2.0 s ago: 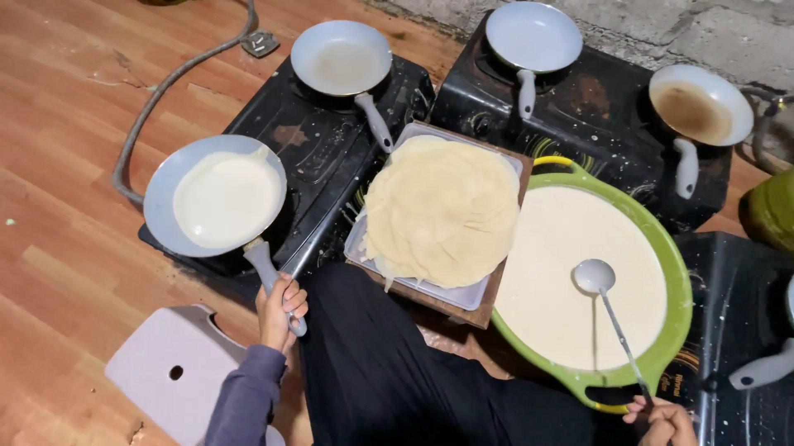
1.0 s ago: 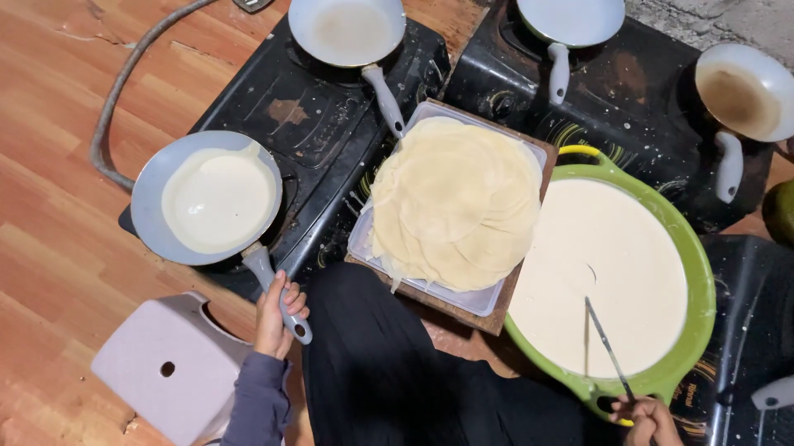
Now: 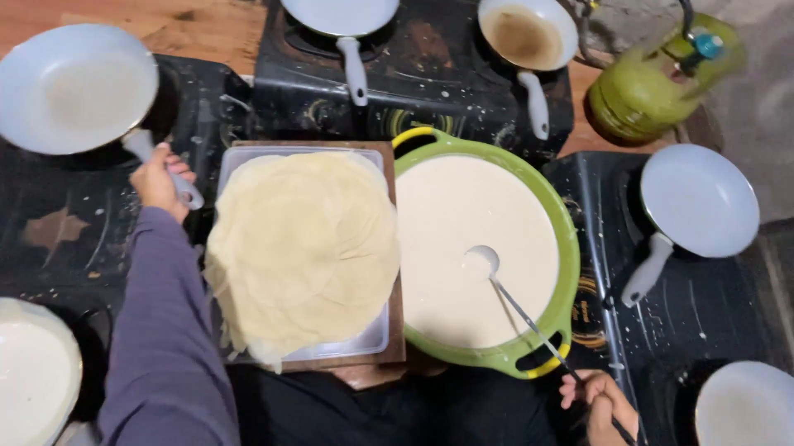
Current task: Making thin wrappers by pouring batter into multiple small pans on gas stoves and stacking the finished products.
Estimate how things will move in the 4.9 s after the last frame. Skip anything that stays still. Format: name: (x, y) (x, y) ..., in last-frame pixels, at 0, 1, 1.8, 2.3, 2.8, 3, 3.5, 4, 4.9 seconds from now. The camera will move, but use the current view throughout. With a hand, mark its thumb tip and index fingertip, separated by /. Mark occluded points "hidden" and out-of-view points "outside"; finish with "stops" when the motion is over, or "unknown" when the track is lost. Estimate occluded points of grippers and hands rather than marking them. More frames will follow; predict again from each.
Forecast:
grey frying pan with faint stain: (77, 89) (477, 261) (511, 322) (509, 298) (500, 281) (492, 276) (478, 291) (498, 310) (517, 308)
long metal ladle: (531, 325) (623, 371) (640, 374) (637, 373) (618, 428) (611, 441) (576, 445) (585, 424) (659, 400)
left hand: (169, 147)/(170, 155) (417, 387)/(402, 391) (477, 428)/(464, 441) (482, 434)/outside (474, 433)/outside (458, 428)/(450, 439) (433, 424)/(420, 416) (454, 412)/(445, 431) (475, 415)/(457, 437)
right hand: (600, 397)/(590, 412) (693, 400)/(686, 414) outside outside outside outside outside outside outside

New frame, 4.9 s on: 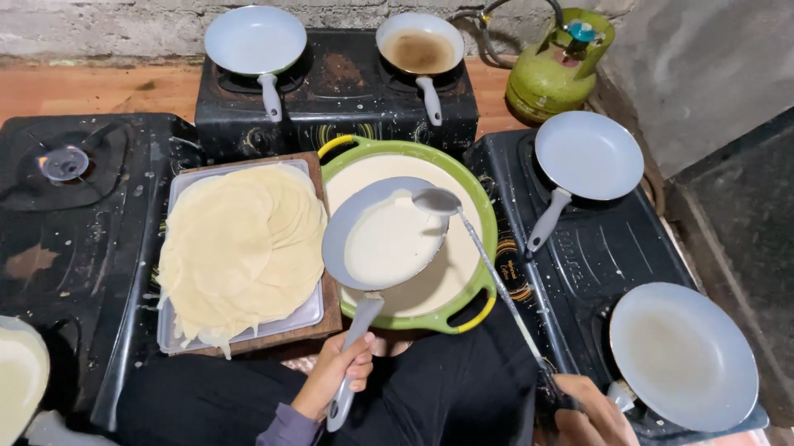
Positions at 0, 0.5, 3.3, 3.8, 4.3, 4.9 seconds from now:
grey frying pan with faint stain: (385, 234) (387, 200) (46, 148) stops
grey frying pan with green outside: (256, 41) (256, 41) (274, 37) (349, 159) (378, 230) (376, 247)
long metal ladle: (499, 282) (519, 284) hidden (476, 281) (500, 276) (464, 263)
left hand: (373, 333)/(359, 353) (391, 329)/(388, 338) (301, 130)/(297, 134) (339, 285)/(338, 292) (369, 352)/(364, 356) (395, 361)/(389, 369)
right hand: (553, 414)/(532, 405) (583, 413)/(569, 392) unknown

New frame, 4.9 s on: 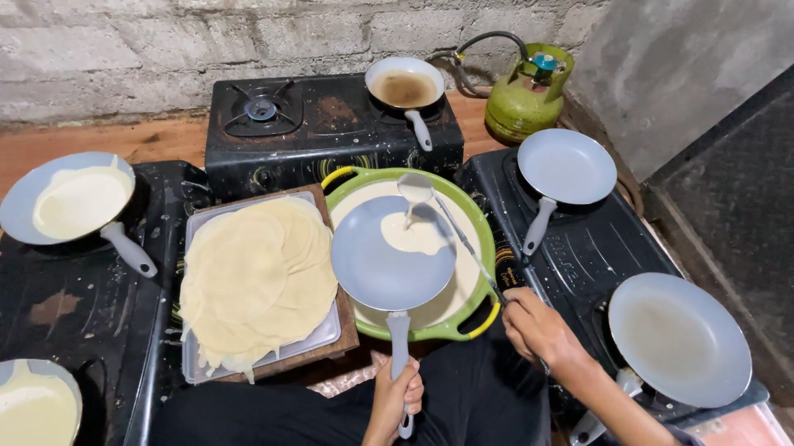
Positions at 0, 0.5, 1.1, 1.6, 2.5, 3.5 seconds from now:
grey frying pan with green outside: (393, 254) (379, 235) (374, 215) (376, 224) (394, 277) (415, 262)
long metal ladle: (474, 256) (457, 253) (433, 270) (461, 300) (507, 294) (503, 275)
left hand: (417, 361)/(412, 369) (415, 361)/(414, 366) (408, 359)/(405, 366) (389, 355)/(391, 358) (378, 372)/(359, 379) (388, 385)/(377, 394)
right hand: (511, 313)/(512, 323) (507, 345)/(512, 342) (519, 385)/(518, 396) (537, 399)/(544, 413) (568, 406)/(543, 376) (566, 389)/(575, 393)

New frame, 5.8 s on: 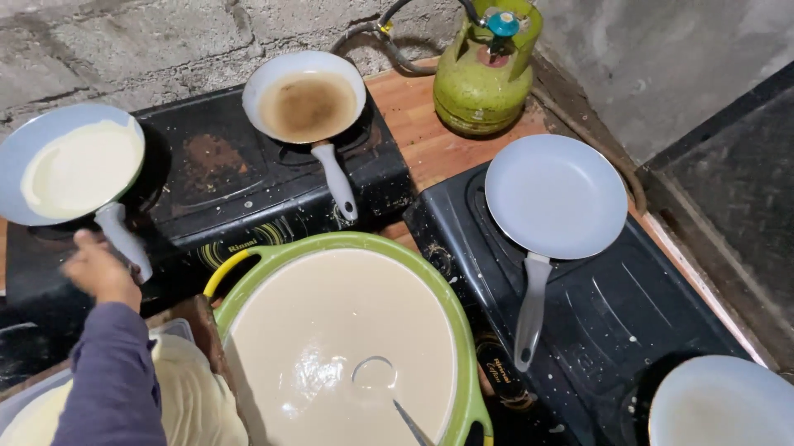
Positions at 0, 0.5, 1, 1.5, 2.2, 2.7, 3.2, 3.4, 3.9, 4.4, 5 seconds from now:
brown-stained frying pan: (304, 98) (311, 99) (305, 236) (258, 439) outside outside outside outside outside outside outside
left hand: (86, 223)/(107, 244) (336, 158)/(346, 169) (307, 410)/(300, 431) outside outside outside outside outside outside outside outside

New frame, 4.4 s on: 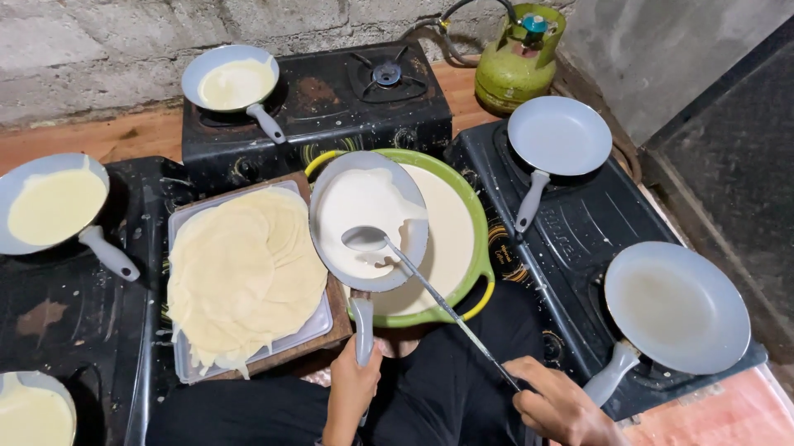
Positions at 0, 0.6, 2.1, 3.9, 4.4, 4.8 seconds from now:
brown-stained frying pan: (368, 222) (372, 242) (397, 225) (389, 54) stops
long metal ladle: (442, 304) (462, 307) (488, 268) hidden hidden hidden
left hand: (377, 344)/(379, 356) (381, 347)/(384, 348) (407, 352)/(395, 361) (418, 94)/(417, 99) (449, 133)/(474, 144) (555, 185)/(547, 196)
right hand: (521, 393)/(528, 408) (536, 431)/(535, 416) (575, 383)/(540, 359) unknown

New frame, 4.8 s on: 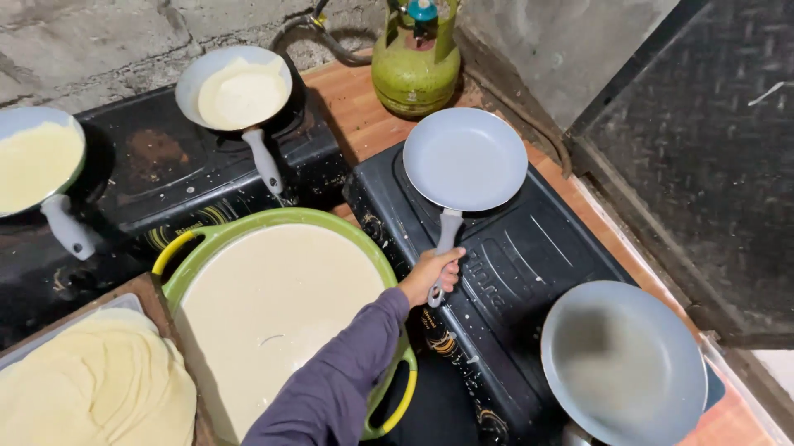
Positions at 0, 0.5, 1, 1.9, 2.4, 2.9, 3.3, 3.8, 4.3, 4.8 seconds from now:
clean grey frying pan: (464, 160) (333, 285) (133, 428) (155, 416) (172, 405) (172, 403) (244, 392) (256, 391) (237, 370) (208, 355)
long metal ladle: hidden outside outside (380, 440) outside (379, 436) outside outside outside outside
left hand: (463, 248)/(456, 262) outside outside outside outside outside outside outside outside outside

